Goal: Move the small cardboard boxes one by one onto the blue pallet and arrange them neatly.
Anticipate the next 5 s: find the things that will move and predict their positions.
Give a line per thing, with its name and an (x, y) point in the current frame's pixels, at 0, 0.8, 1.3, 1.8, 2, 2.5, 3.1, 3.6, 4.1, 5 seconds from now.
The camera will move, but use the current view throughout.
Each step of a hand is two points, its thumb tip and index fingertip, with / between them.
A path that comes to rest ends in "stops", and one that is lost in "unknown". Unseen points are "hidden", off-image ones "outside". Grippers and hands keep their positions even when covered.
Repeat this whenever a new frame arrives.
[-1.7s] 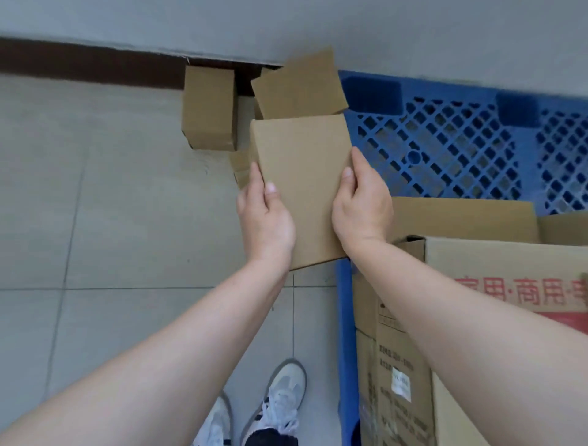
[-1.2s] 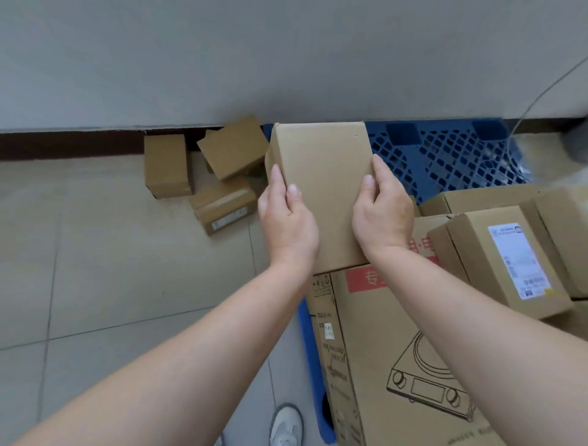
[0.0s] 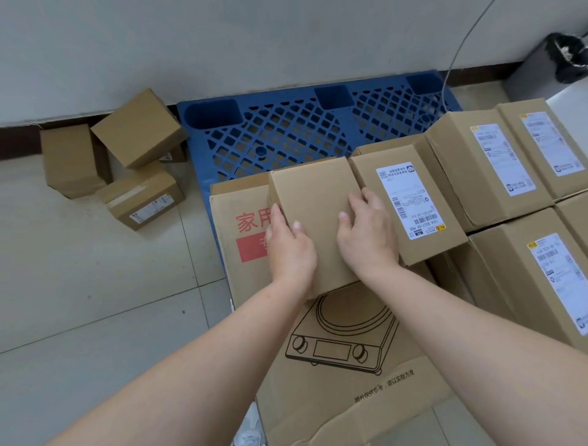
plain small cardboard box: (140, 128) (140, 128) (140, 128) (140, 128) (140, 128) (138, 123) (121, 97) (69, 56) (108, 13) (564, 227)
left hand: (293, 220)/(272, 200) (129, 117)/(116, 113) outside (47, 79)/(50, 81) (82, 87)/(85, 88) (111, 110)/(117, 112) (91, 98)/(95, 89) (35, 65)/(34, 48) (64, 23)/(68, 1) (464, 193)/(435, 152)
right hand: (344, 211)/(352, 193) (216, 99)/(226, 83) (80, 39)/(101, 37) (119, 81)/(137, 81) (141, 101)/(156, 105) (156, 135)/(166, 141) (145, 101)/(161, 95) (119, 60)/(136, 44) (194, 28)/(215, 6) outside/(582, 158)

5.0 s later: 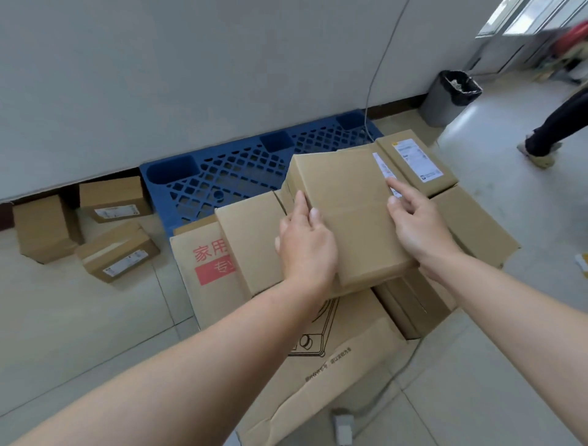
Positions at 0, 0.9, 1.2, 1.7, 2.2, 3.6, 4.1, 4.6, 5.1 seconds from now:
plain small cardboard box: (354, 216) (394, 302) (378, 300) (368, 296) (367, 291) stops
small taped cardboard box: (118, 251) (118, 251) (118, 251) (118, 251) (118, 251) (118, 251) (118, 251) (126, 253) (142, 262)
left hand: (309, 206)/(297, 184) (369, 306)/(351, 274) (357, 299)/(361, 283) (348, 299)/(349, 282) (303, 238)/(315, 238) (21, 206)/(36, 206) (61, 222)/(67, 224) (90, 246)/(100, 252) (117, 255)/(124, 259)
right hand: (391, 197)/(383, 175) (414, 282)/(409, 261) (392, 282)/(397, 261) (379, 280)/(386, 264) (333, 229)/(337, 215) (76, 177)/(84, 180) (100, 212)/(104, 217) (108, 237)/(130, 230) (125, 252)/(141, 238)

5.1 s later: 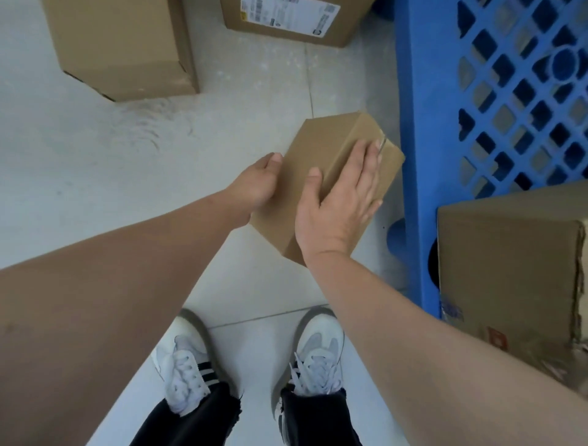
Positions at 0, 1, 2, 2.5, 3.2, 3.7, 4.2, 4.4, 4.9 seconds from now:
small taped cardboard box: (323, 187) (445, 125) hidden hidden hidden outside hidden hidden hidden

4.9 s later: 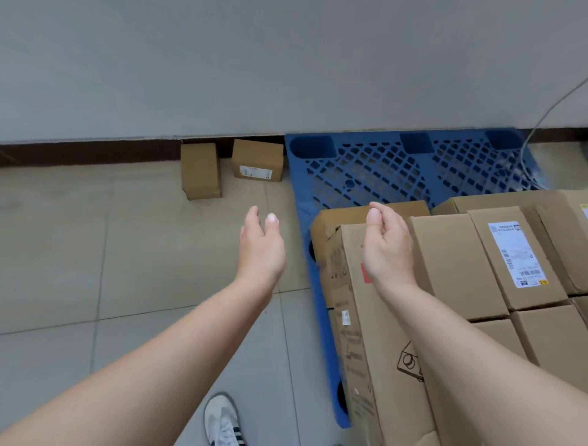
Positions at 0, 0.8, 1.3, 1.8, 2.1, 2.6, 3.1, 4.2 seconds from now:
plain small cardboard box: (200, 170) (200, 170) (200, 170) (200, 170) (200, 166) (199, 159) (222, 117) (367, 258)
left hand: (266, 212)/(252, 200) (143, 121)/(133, 121) (166, 138)/(161, 139) (177, 163)/(175, 160) (182, 167)/(178, 164) (178, 163)/(174, 157) (189, 123)/(186, 114) (335, 258)/(327, 242)
right hand: (377, 208)/(370, 199) (215, 99)/(209, 111) (215, 122)/(212, 134) (213, 156)/(213, 160) (213, 163)/(219, 158) (217, 157)/(222, 150) (249, 115)/(257, 104) (401, 251)/(406, 229)

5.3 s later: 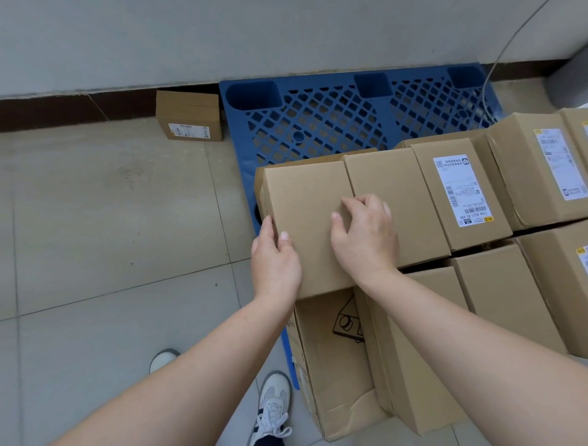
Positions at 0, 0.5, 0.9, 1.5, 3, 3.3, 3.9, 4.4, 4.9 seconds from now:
small cardboard box with shipping label: (189, 116) (189, 116) (189, 116) (189, 116) (165, 141) (156, 127) (149, 58) (180, 76) (322, 218)
left hand: (279, 229)/(265, 210) (164, 129)/(168, 124) (52, 56)/(80, 72) (107, 65)/(123, 80) (137, 134)/(143, 136) (125, 123)/(138, 115) (91, 38)/(91, 21) (95, 44)/(94, 15) (245, 195)/(234, 150)
right hand: (337, 210)/(343, 199) (254, 105)/(262, 101) (155, 18)/(166, 26) (168, 45)/(176, 53) (174, 122)/(178, 115) (169, 112)/(174, 100) (171, 32)/(182, 13) (222, 43)/(238, 13) (392, 191)/(400, 141)

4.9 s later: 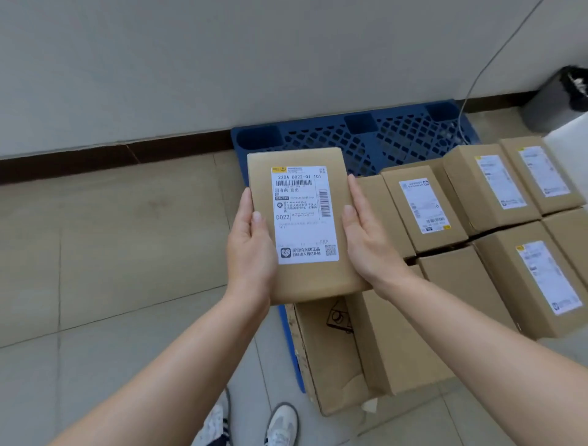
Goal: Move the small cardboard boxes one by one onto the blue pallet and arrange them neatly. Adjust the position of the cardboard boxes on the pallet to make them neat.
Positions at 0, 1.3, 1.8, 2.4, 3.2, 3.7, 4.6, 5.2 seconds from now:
small cardboard box with shipping label: (303, 223) (337, 367) (329, 352) (336, 344) (343, 352) (349, 355) stops
left hand: (253, 209)/(247, 183) (294, 363)/(284, 330) (295, 352)/(283, 324) (312, 319)/(279, 300) (309, 291)/(277, 268) (363, 250)/(324, 227) (416, 193)/(385, 181) (430, 180)/(404, 177)
right hand: (345, 204)/(350, 173) (375, 352)/(375, 315) (362, 335)/(362, 305) (361, 349)/(364, 324) (367, 346)/(370, 314) (412, 332)/(409, 298) (468, 255)/(460, 238) (490, 210)/(479, 195)

